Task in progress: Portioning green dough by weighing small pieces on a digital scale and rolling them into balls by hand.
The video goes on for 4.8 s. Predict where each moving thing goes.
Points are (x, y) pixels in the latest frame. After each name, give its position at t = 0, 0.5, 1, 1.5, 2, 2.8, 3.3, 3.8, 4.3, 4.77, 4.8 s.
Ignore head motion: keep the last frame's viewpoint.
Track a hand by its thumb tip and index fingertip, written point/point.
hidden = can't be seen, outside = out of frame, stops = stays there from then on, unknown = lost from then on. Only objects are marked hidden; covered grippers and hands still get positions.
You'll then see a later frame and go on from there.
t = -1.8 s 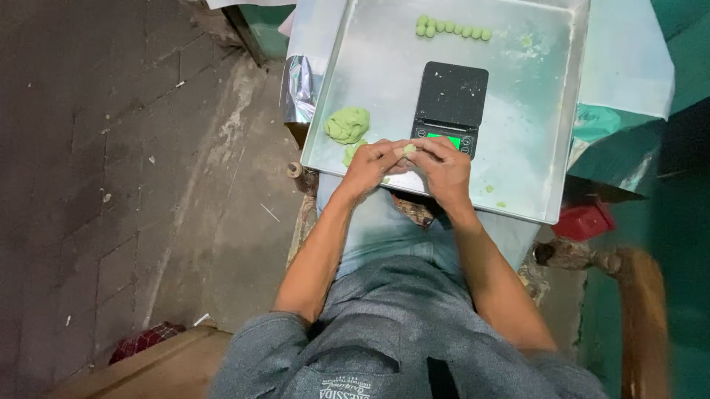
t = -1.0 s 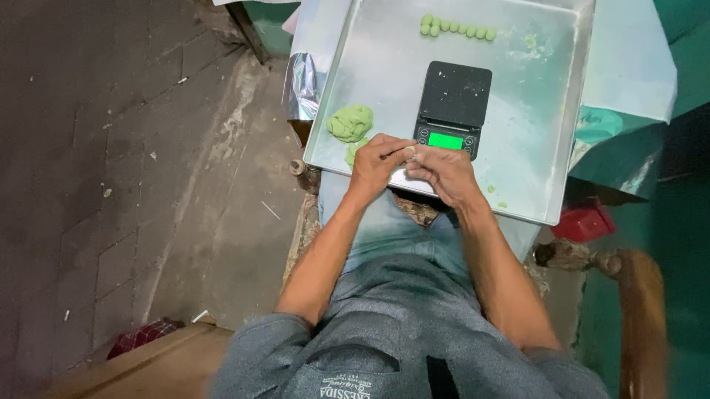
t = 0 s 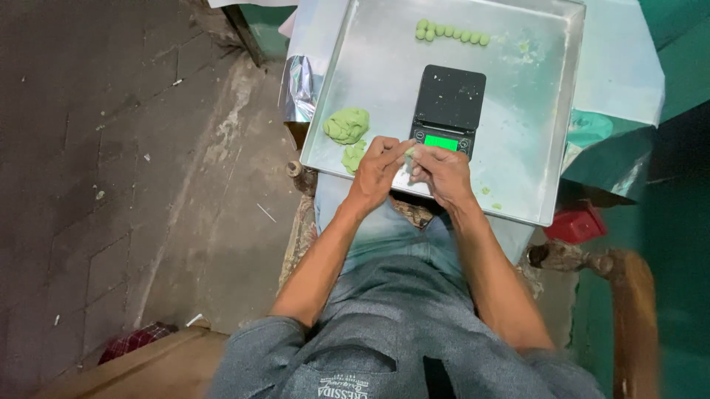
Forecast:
left hand: (399, 157)/(410, 142) (405, 150)/(401, 140) (405, 148)/(404, 141) (404, 151)/(411, 141) (401, 147)/(408, 148) (407, 152)/(409, 154) (404, 157)/(399, 129) (394, 143)/(392, 129) (373, 139)/(380, 127) (368, 138)/(375, 128) (367, 138)/(374, 127)
right hand: (416, 153)/(414, 149) (409, 153)/(414, 142) (414, 153)/(417, 144) (413, 152)/(418, 142) (413, 151)/(414, 142) (401, 161)/(403, 143) (402, 161)/(400, 150) (416, 153)/(418, 145) (423, 146)/(419, 153) (419, 153)/(422, 138) (418, 156)/(422, 138)

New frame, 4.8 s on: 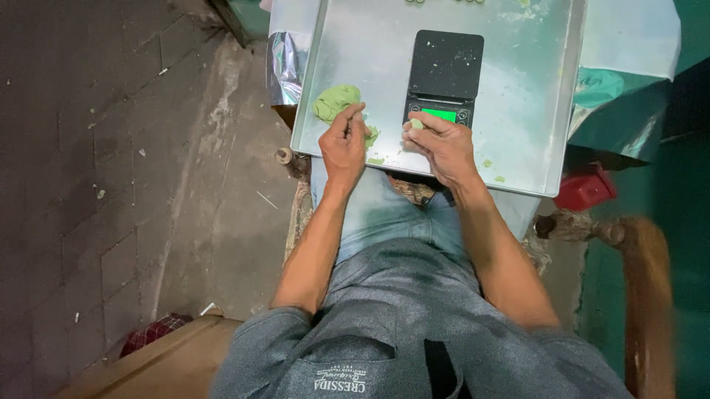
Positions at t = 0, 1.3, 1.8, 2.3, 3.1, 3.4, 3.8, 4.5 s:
small green dough ball: (416, 124) (415, 127) (421, 125) (425, 123) (407, 146) (400, 155) (388, 170) (386, 148)
left hand: (355, 119)/(362, 107) (356, 118)/(364, 107) (355, 118)/(363, 105) (356, 118)/(365, 106) (402, 154)/(418, 150) (394, 149)/(416, 131) (370, 132)/(396, 98) (383, 140)/(396, 112)
right hand: (411, 133)/(415, 114) (419, 123)/(409, 116) (421, 123)/(414, 117) (419, 129)/(422, 114) (421, 146)/(445, 81) (410, 156)/(435, 78) (385, 171)/(408, 115) (400, 117)/(397, 78)

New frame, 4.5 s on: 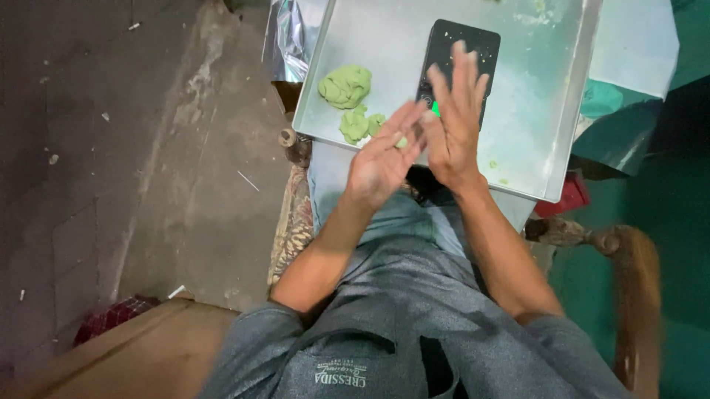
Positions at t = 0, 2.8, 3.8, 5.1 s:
small green dough ball: (401, 141) hidden hidden outside
small green dough ball: hidden hidden (374, 122) (421, 126)
left hand: (400, 132)/(413, 104) (375, 115)/(365, 96) (363, 124)/(362, 108) (423, 132)/(428, 117)
right hand: (429, 111)/(434, 69) outside (371, 131)/(372, 112) (422, 131)/(428, 119)

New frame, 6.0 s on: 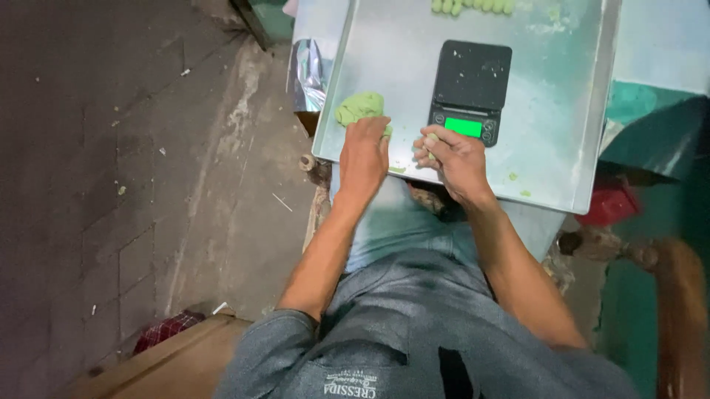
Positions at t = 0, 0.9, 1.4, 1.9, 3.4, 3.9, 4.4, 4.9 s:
small green dough ball: (432, 142) (424, 143) (424, 145) (419, 146) stops
left hand: (383, 138)/(389, 120) (420, 151)/(416, 137) (420, 154)/(418, 133) (419, 156)/(417, 141) (411, 143)/(408, 133) (416, 147)/(416, 135) (417, 150)/(414, 132) (409, 144)/(411, 135)
right hand: (426, 140)/(424, 131) (427, 152)/(425, 132) (428, 147)/(427, 136) (424, 148)/(429, 139) (419, 150)/(430, 133) (414, 150)/(420, 139) (422, 146)/(425, 139) (421, 148)/(423, 141)

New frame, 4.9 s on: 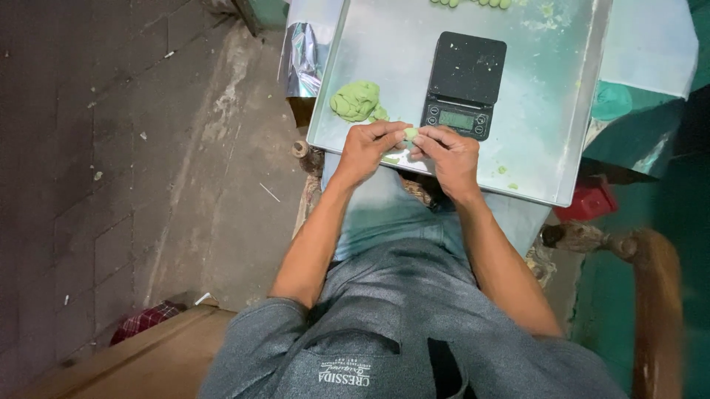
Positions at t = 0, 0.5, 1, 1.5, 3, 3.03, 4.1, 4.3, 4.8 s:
left hand: (406, 132)/(408, 123) (405, 129)/(413, 135) (412, 133)/(416, 127) (410, 133)/(408, 120) (408, 132)/(412, 123) (406, 133)/(411, 121) (414, 142)/(421, 127) stops
right hand: (417, 138)/(419, 130) (411, 141)/(420, 129) (405, 138)/(410, 122) (414, 136)/(418, 122) (408, 142)/(415, 124) (409, 141)/(415, 125) (420, 128)/(412, 145) (420, 131)/(421, 135) (421, 131)/(413, 152)

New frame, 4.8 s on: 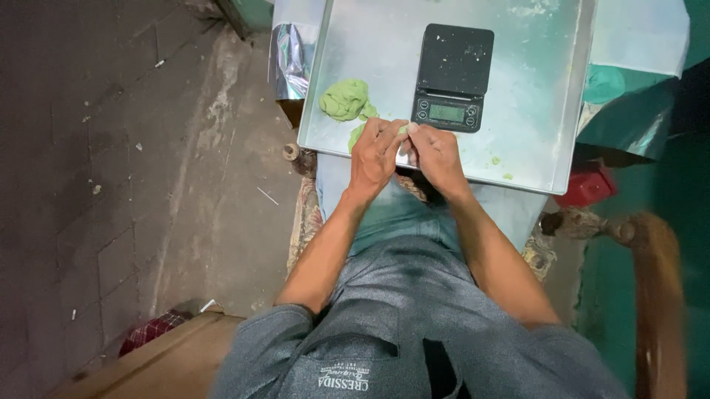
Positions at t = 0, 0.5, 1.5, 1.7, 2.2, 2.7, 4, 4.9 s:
left hand: (404, 134)/(405, 118) (406, 144)/(406, 122) (408, 146)/(412, 129) (413, 147)/(417, 118) (404, 142)/(407, 126) (410, 143)/(414, 116) (385, 127)/(387, 124) (412, 156)/(432, 167)
right hand: (410, 126)/(403, 148) (408, 129)/(410, 151) (404, 142)/(400, 138) (409, 136)/(407, 137) (398, 141)/(400, 146) (406, 132)/(400, 144) (414, 134)/(404, 130) (444, 160)/(470, 84)

